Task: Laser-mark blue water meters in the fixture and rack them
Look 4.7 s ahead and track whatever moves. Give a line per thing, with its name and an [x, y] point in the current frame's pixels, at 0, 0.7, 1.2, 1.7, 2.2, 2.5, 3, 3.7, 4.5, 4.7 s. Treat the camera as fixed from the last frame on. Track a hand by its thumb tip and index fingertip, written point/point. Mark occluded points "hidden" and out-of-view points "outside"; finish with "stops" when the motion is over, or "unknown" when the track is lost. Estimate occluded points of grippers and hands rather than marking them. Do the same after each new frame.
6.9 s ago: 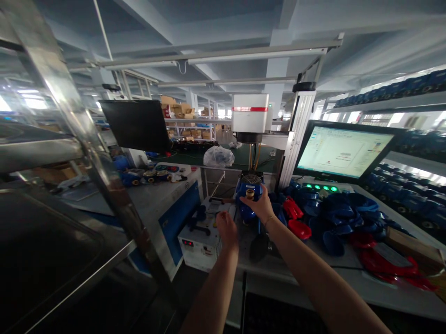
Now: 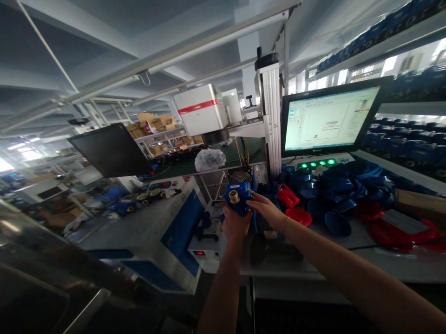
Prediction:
right hand: [245, 202]/[244, 194] [253, 202]/[252, 196] [274, 310]/[273, 318] [266, 241]/[263, 239] [243, 201]/[246, 191] [246, 199]/[248, 192] [246, 200]/[249, 192] [252, 215]/[252, 205] [251, 221]/[248, 210] [250, 221]/[247, 210]

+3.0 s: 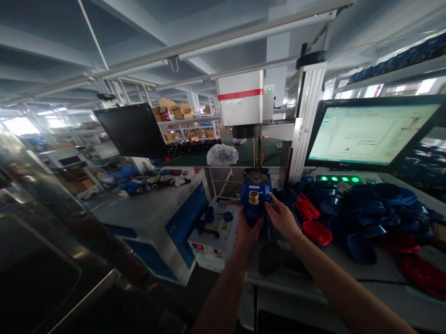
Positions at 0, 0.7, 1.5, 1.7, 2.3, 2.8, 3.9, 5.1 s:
right hand: [263, 203]/[265, 196] [267, 220]/[266, 209] [264, 226]/[261, 214] [264, 226]/[261, 214] [263, 226]/[265, 207] stops

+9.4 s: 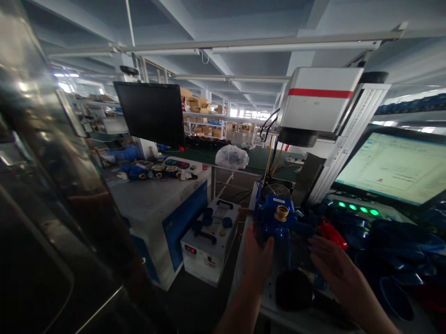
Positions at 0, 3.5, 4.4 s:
left hand: [270, 237]/[254, 223] [284, 243]/[261, 217] unknown
right hand: [313, 256]/[313, 241] [285, 242]/[282, 229] [311, 252]/[308, 237]

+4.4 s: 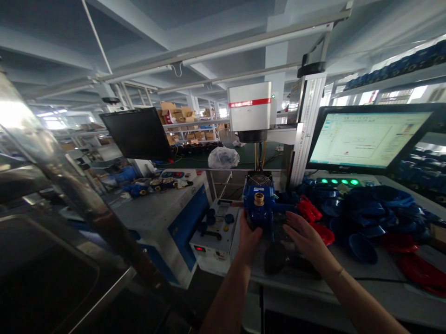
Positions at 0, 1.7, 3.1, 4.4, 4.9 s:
black handheld barcode scanner: [284, 259] [284, 259] [290, 249] [285, 210] [277, 208]
right hand: [283, 225]/[284, 214] outside/[299, 325] [308, 267]/[299, 251] [297, 223]/[283, 238] [288, 217]/[276, 232]

